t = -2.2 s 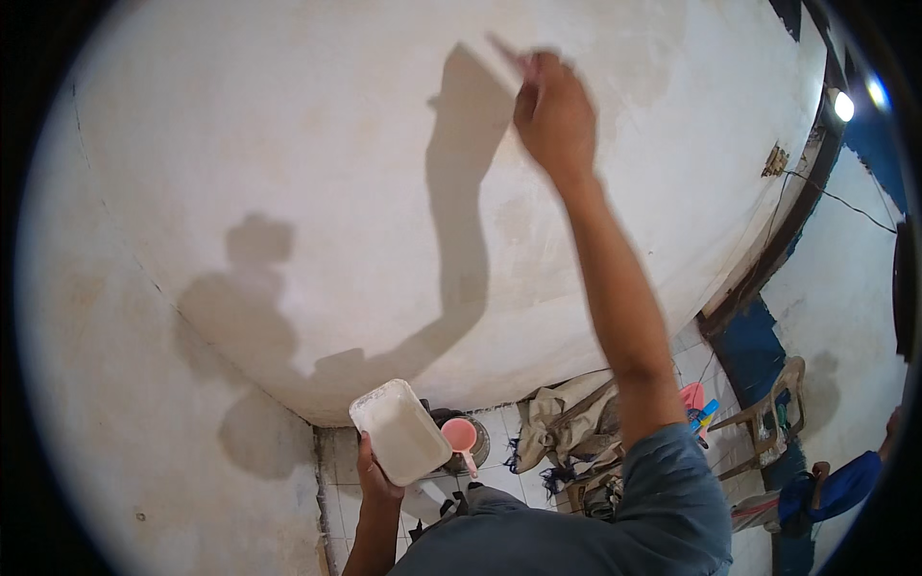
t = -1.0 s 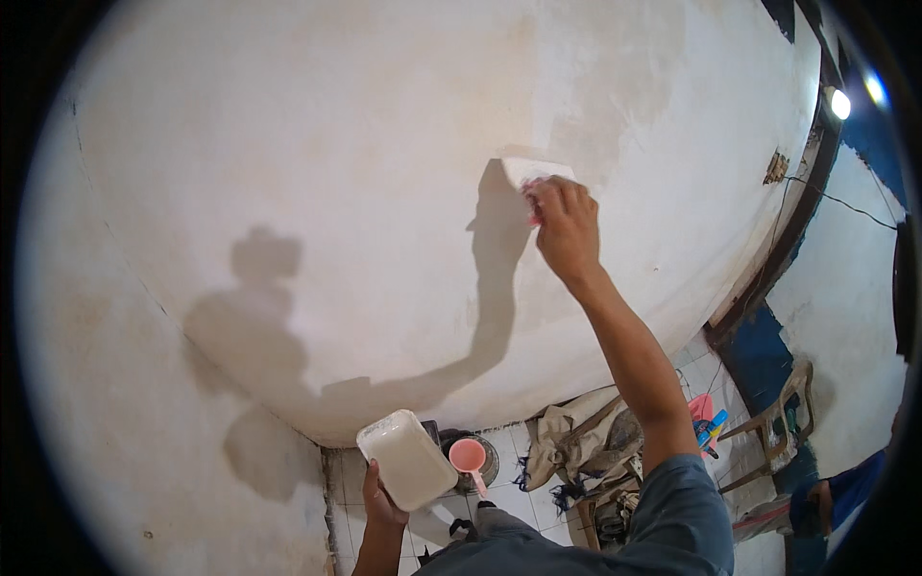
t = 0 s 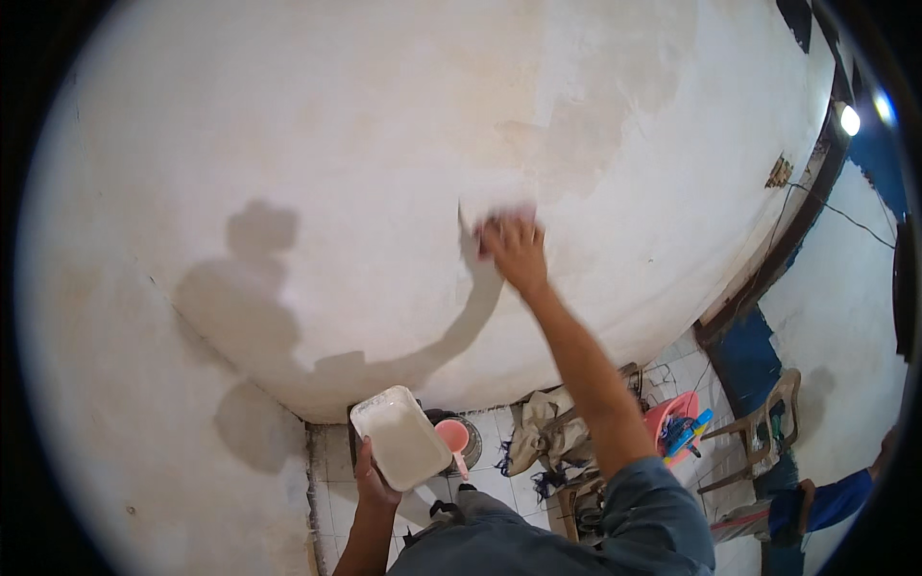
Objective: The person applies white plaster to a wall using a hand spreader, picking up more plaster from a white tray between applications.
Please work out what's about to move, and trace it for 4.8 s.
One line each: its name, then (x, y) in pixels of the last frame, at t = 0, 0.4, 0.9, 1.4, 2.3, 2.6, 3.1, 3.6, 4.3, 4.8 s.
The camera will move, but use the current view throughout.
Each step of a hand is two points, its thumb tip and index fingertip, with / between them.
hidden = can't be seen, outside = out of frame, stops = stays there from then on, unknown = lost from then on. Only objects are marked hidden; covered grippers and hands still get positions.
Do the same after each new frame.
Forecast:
white plaster tray: (401, 438) (411, 443) (404, 436) (400, 434) (405, 442) (409, 444) (411, 447) (415, 452) stops
red plastic hand spreader: (497, 220) (505, 315) (510, 135) (372, 169) (484, 93) (609, 61) (615, 34) (486, 2) outside (455, 305)
left hand: (367, 439)/(384, 421) (375, 445)/(395, 427) (368, 438)/(387, 420) (366, 438)/(379, 417) (371, 448)/(384, 430) (377, 448)/(392, 430) (376, 454)/(389, 436) (382, 459)/(394, 440) (384, 463)/(397, 445) (388, 456)/(403, 439)
right hand: (503, 205)/(497, 182) (511, 336)/(503, 319) (507, 167)/(496, 145) (398, 214)/(397, 201) (511, 118)/(498, 109) (639, 95)/(636, 81) (638, 59)/(628, 41) (527, 16)/(500, 0) (467, 16)/(450, 1) (482, 320)/(467, 307)

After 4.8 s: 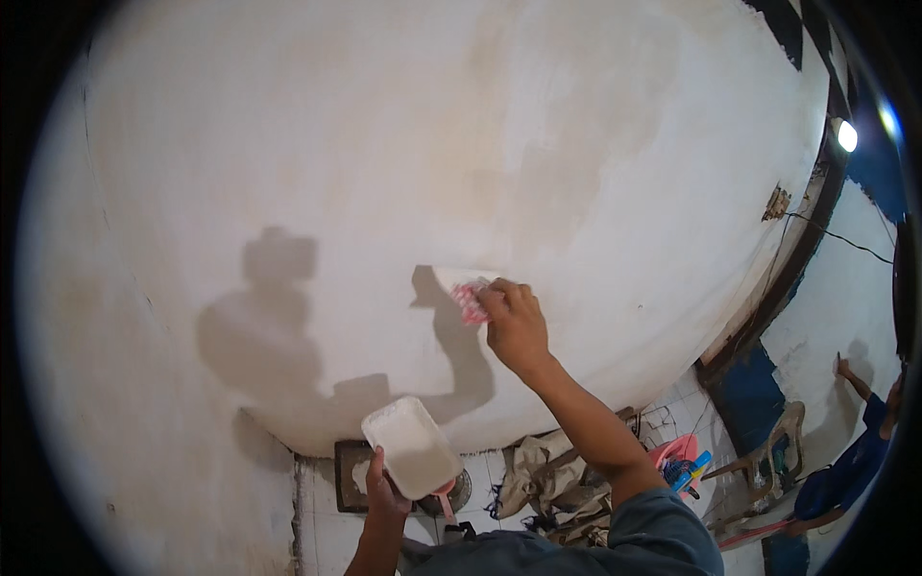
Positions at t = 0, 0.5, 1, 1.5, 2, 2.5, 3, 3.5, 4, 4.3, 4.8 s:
white plaster tray: (412, 448) (421, 451) (445, 445) (448, 442) (447, 433) (444, 426) (428, 426) (409, 442) stops
red plastic hand spreader: (470, 292) (453, 422) (449, 435) (454, 429) (477, 405) (487, 403) (486, 372) (483, 274) (487, 255) (543, 90) (529, 66)
left hand: (377, 448)/(395, 434) (393, 441)/(415, 429) (420, 434)/(436, 427) (425, 431)/(441, 423) (419, 425)/(439, 416) (411, 421)/(433, 414) (388, 421)/(412, 409) (372, 442)/(392, 427) stops
right hand: (495, 310)/(482, 294) (467, 411)/(460, 407) (459, 429)/(468, 428) (465, 425)/(470, 423) (490, 400)/(486, 405) (500, 399)/(498, 404) (500, 378)/(496, 372) (492, 277)/(486, 276) (493, 247)/(491, 250) (557, 87)/(541, 82) (538, 93)/(533, 79)

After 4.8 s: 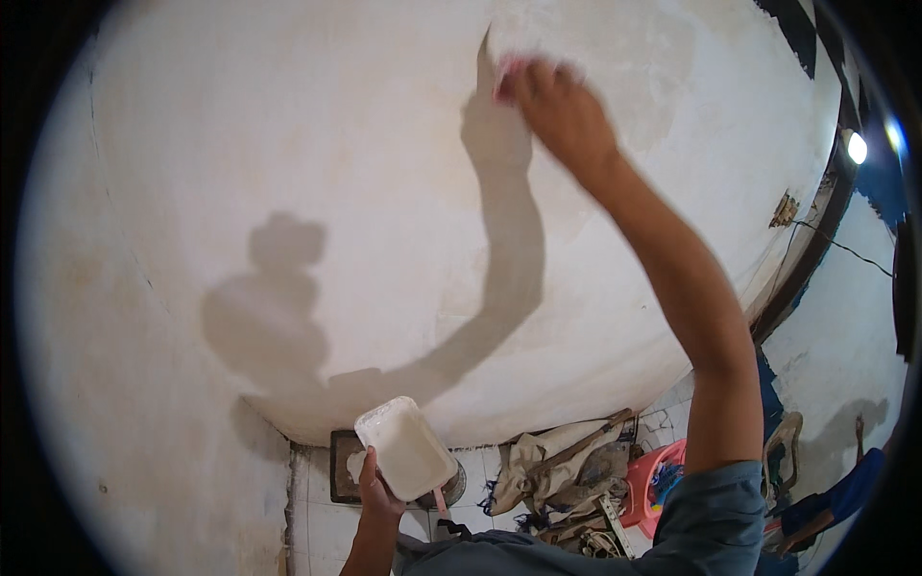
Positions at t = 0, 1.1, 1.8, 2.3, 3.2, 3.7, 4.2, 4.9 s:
white plaster tray: (406, 448) (404, 448) (399, 442) (395, 436) (394, 427) (398, 432) (400, 443) (401, 442)
red plastic hand spreader: (521, 66) (397, 75) (650, 70) (585, 61) (677, 59) outside (518, 90) (496, 185)
left hand: (369, 448)/(387, 432) (368, 449)/(383, 432) (357, 442)/(375, 425) (357, 439)/(374, 422) (356, 428)/(379, 415) (360, 432)/(381, 416) (364, 442)/(379, 426) (365, 442)/(382, 426)
right hand: (532, 93)/(526, 79) (430, 103)/(413, 89) (669, 108)/(663, 82) (609, 97)/(597, 76) (691, 86)/(682, 66) outside (539, 114)/(531, 97) outside

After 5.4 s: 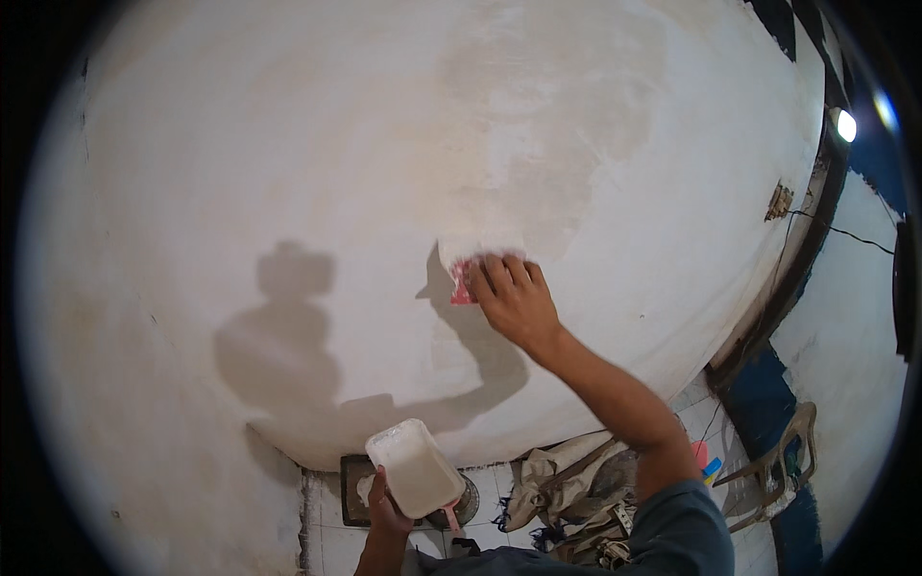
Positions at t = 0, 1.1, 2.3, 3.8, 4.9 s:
white plaster tray: (415, 468) (414, 478) (397, 478) (345, 461) (361, 465)
red plastic hand spreader: (474, 266) (483, 236) (537, 347) (417, 382) (544, 376)
left hand: (379, 468)/(398, 453) (377, 479)/(395, 464) (358, 480)/(376, 464) (308, 455)/(331, 446) (325, 458)/(348, 450)
right hand: (487, 285)/(479, 267) (478, 265)/(472, 245) (529, 366)/(539, 354) (410, 392)/(418, 385) (542, 386)/(548, 387)

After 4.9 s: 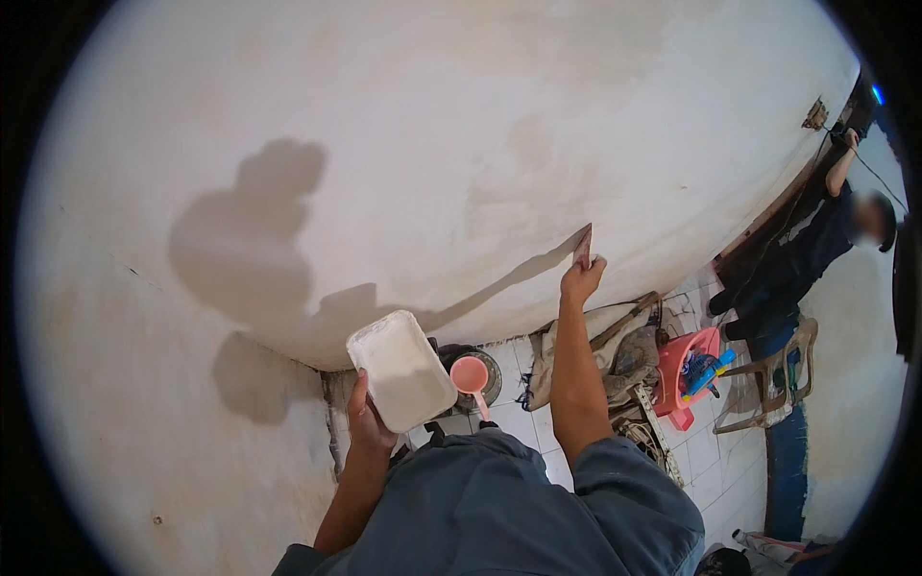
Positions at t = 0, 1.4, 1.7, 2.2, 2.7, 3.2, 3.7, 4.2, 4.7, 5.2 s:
white plaster tray: (402, 370) (397, 367) (416, 363) (432, 381) (446, 379) (436, 379) (416, 371) (405, 368) stops
red plastic hand spreader: (583, 248) (458, 236) (475, 290) (454, 353) (446, 365) (434, 362) (418, 357) (428, 343) (407, 343) (400, 348)
left hand: (361, 371)/(384, 355) (355, 367)/(379, 350) (374, 363)/(397, 348) (401, 367)/(424, 352) (418, 371)/(438, 357) (409, 372)/(427, 358) (386, 364)/(405, 351) (372, 365)/(391, 348) stops
right hand: (582, 258)/(588, 260) (449, 247)/(464, 239) (481, 302)/(483, 290) (477, 328)/(474, 319) (456, 363)/(460, 341) (446, 356)/(452, 337) (435, 341)/(440, 325) (432, 326)/(438, 316) (420, 333)/(426, 315) (407, 340)/(419, 313)

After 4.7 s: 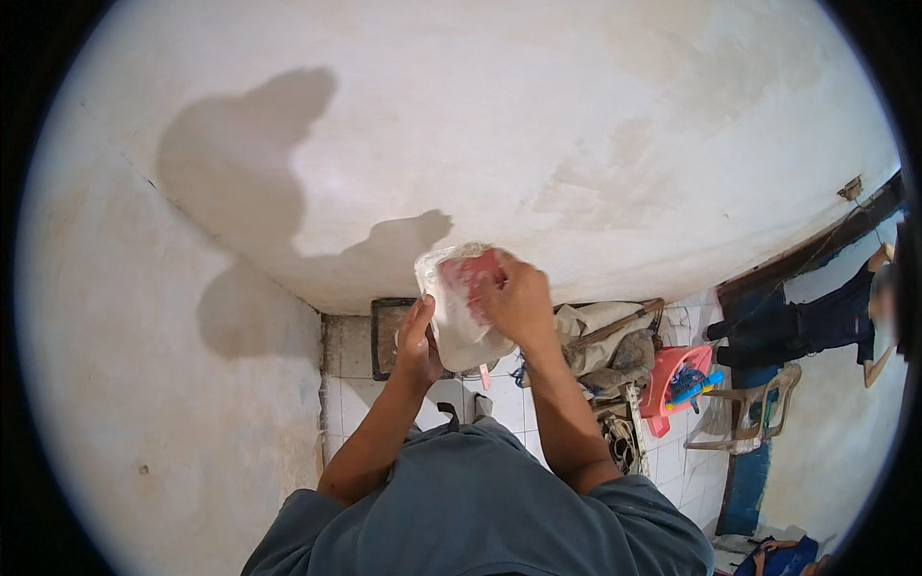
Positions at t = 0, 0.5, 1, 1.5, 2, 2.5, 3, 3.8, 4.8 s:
white plaster tray: (460, 310) (458, 311) (454, 308) (463, 309) (462, 303) (460, 306) (460, 288) (459, 303) (465, 316)
red plastic hand spreader: (471, 285) (465, 289) (457, 291) (481, 280) (499, 275) (483, 279) (446, 283) (503, 287) (474, 302)
right hand: (489, 277)/(494, 261) (477, 281)/(490, 257) (471, 288)/(481, 264) (486, 283)/(493, 258) (507, 275)/(509, 250) (493, 277)/(490, 253) (457, 299)/(451, 268) (517, 276)/(520, 252) (493, 290)/(494, 274)

